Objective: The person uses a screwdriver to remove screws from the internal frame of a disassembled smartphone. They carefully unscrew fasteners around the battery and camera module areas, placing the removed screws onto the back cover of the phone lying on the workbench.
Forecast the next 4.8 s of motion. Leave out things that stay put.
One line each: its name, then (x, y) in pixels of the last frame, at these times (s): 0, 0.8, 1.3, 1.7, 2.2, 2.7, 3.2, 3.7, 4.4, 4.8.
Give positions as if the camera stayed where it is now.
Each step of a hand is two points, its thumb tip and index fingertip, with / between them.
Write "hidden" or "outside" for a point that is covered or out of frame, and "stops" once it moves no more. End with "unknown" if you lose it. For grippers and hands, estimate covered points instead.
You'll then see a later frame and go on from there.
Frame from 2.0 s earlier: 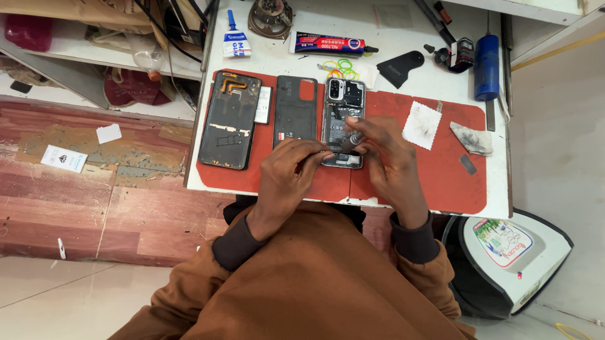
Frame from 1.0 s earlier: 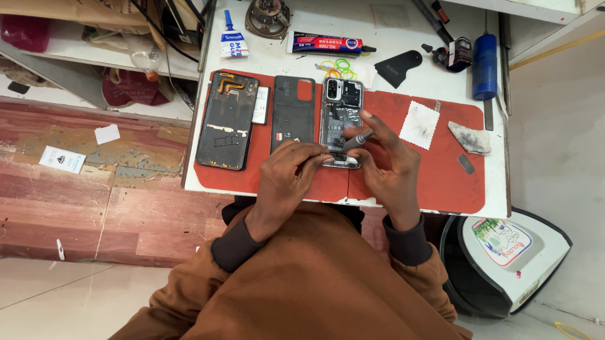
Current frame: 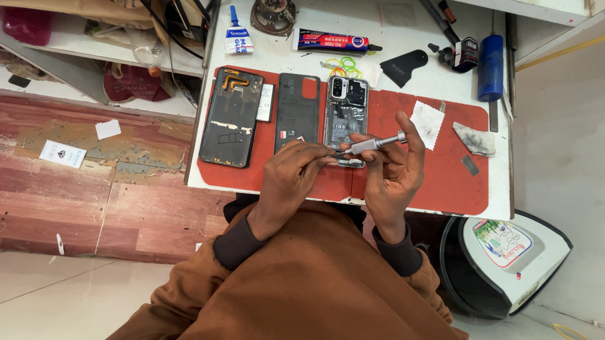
silver precision screwdriver: (371, 145) (370, 149) (372, 144) (359, 144) (355, 147) (353, 147) (356, 146) (351, 148) (341, 151) (336, 153)
left hand: (327, 158)/(327, 152) (327, 159)/(325, 155) (312, 153)/(316, 149) (304, 157)/(311, 148) (315, 165)/(314, 156) (315, 166)/(317, 156) (317, 170)/(320, 159) (320, 168)/(318, 158) (299, 154)/(305, 144) (307, 155)/(310, 149)
right hand: (367, 149)/(401, 113) (367, 155)/(405, 120) (370, 147)/(406, 114) (356, 146)/(382, 112) (353, 148)/(376, 114) (351, 150)/(372, 117) (354, 149)/(379, 116) (353, 150)/(368, 117) (355, 166)/(324, 144) (346, 157)/(329, 137)

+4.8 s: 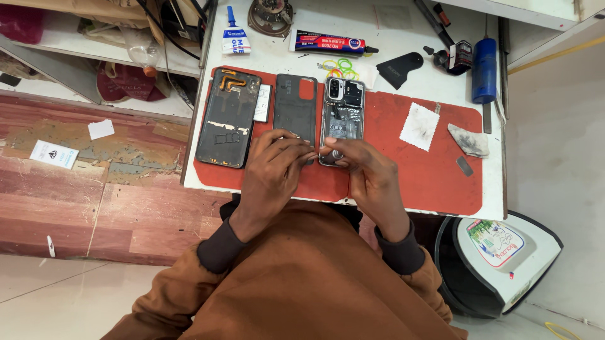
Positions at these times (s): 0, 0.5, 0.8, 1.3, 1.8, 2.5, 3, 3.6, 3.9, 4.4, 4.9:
silver precision screwdriver: (336, 154) (334, 149) (337, 147) (361, 144) (382, 135) (390, 148) (371, 142) (369, 141) (376, 136) (360, 103) (360, 103)
opened smartphone with battery and camera exposed: (342, 122) (342, 122) (342, 122) (342, 122) (344, 127) (343, 146) stops
left hand: (306, 156)/(310, 150) (306, 159)/(312, 152) (308, 160)/(312, 153) (317, 160)/(315, 148) (322, 162)/(323, 147) (329, 166)/(329, 150) (329, 157)/(326, 148) (329, 158)/(325, 147) (325, 155)/(323, 147) (320, 158)/(323, 154) (325, 158)/(322, 153)
right hand: (345, 157)/(329, 138) (345, 159)/(325, 134) (342, 156)/(328, 134) (353, 141)/(383, 104) (378, 136)/(409, 105) (385, 150)/(417, 118) (363, 144)/(406, 112) (362, 145)/(402, 112) (371, 136)/(412, 104) (351, 102)/(385, 68) (353, 105)/(390, 70)

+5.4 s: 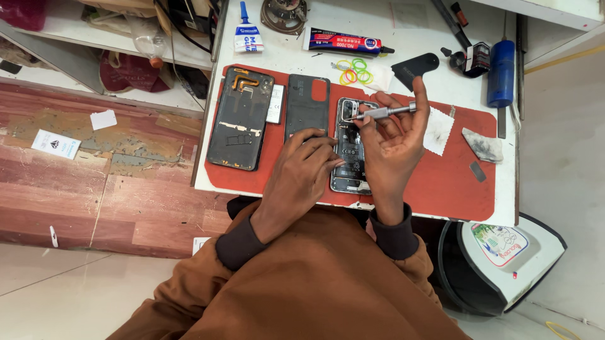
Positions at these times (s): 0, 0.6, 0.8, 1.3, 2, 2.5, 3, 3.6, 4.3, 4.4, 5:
silver precision screwdriver: (381, 112) (378, 114) (377, 114) (360, 107) (355, 106) (360, 107) (357, 110) (364, 107) (379, 146) (376, 146) (410, 127)
right hand: (364, 120)/(418, 82) (360, 119)/(414, 81) (360, 119)/(413, 81) (370, 120)/(364, 79) (366, 117)/(352, 77) (362, 115)/(359, 80) (359, 118)/(353, 82) (356, 118)/(363, 82) (376, 149)/(410, 113) (371, 151)/(405, 114) (405, 121)/(442, 92)

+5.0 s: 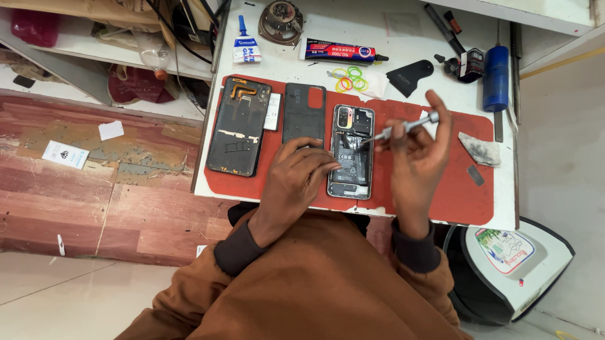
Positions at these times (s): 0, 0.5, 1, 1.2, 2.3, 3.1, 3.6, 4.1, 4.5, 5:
silver precision screwdriver: (401, 129) (389, 115) (389, 116) (390, 117) (389, 117) (388, 115) (363, 119) (366, 119) (365, 117) (363, 131)
left hand: (331, 166)/(333, 162) (333, 166)/(334, 161) (334, 168)/(334, 161) (334, 167)/(334, 162) (335, 168)/(334, 162) (335, 167)/(332, 160) (335, 167)/(331, 161) (328, 165)/(330, 159) (336, 169)/(331, 164) (347, 151)/(345, 147)
right hand: (395, 124)/(431, 94) (384, 113)/(416, 82) (384, 114)/(415, 84) (386, 113)/(415, 85) (385, 112)/(413, 85) (386, 112)/(413, 82) (390, 126)/(368, 83) (381, 126)/(371, 87) (357, 134)/(375, 83) (360, 128)/(365, 93)

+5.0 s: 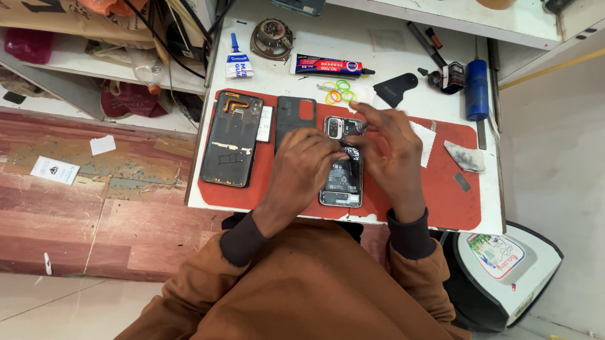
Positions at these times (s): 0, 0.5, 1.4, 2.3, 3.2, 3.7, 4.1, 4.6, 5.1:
silver precision screwdriver: (355, 138) (355, 135) (382, 138) (384, 138) (367, 92) (364, 91) (388, 96) (393, 98) (393, 100)
left hand: (340, 157)/(338, 153) (345, 152)/(338, 149) (336, 146)/(331, 142) (338, 150)/(334, 145) (337, 151)/(334, 137) (342, 153)/(331, 150) (344, 154)/(340, 142) (353, 162)/(346, 152) (333, 145)/(334, 141)
right hand: (352, 136)/(356, 103) (370, 133)/(356, 105) (371, 142)/(421, 108) (372, 142)/(422, 110) (362, 94)/(388, 60) (352, 95)/(380, 59) (383, 96)/(411, 67) (387, 98)/(413, 70) (384, 101)/(414, 69)

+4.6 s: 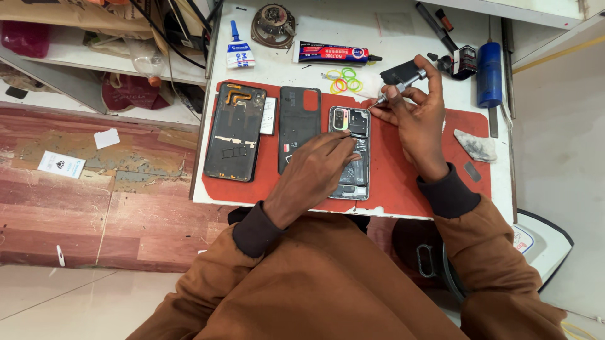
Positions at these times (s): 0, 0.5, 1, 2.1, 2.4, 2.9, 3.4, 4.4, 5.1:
silver precision screwdriver: (397, 89) (397, 90) (388, 92) (382, 94) (380, 94) (389, 96) (377, 111) (374, 116) (372, 119)
left hand: (355, 157)/(349, 147) (335, 140)/(336, 136) (360, 178)/(361, 169) (365, 210)/(361, 204) (363, 210)/(362, 202) (347, 144)/(343, 139) stops
right hand: (391, 89)/(418, 58) (388, 92)/(420, 57) (390, 99)/(399, 57) (383, 99)/(380, 63) (382, 99)/(381, 62) (376, 102)/(401, 59) (371, 122)/(399, 73) (368, 129)/(394, 78) (365, 130)/(392, 83)

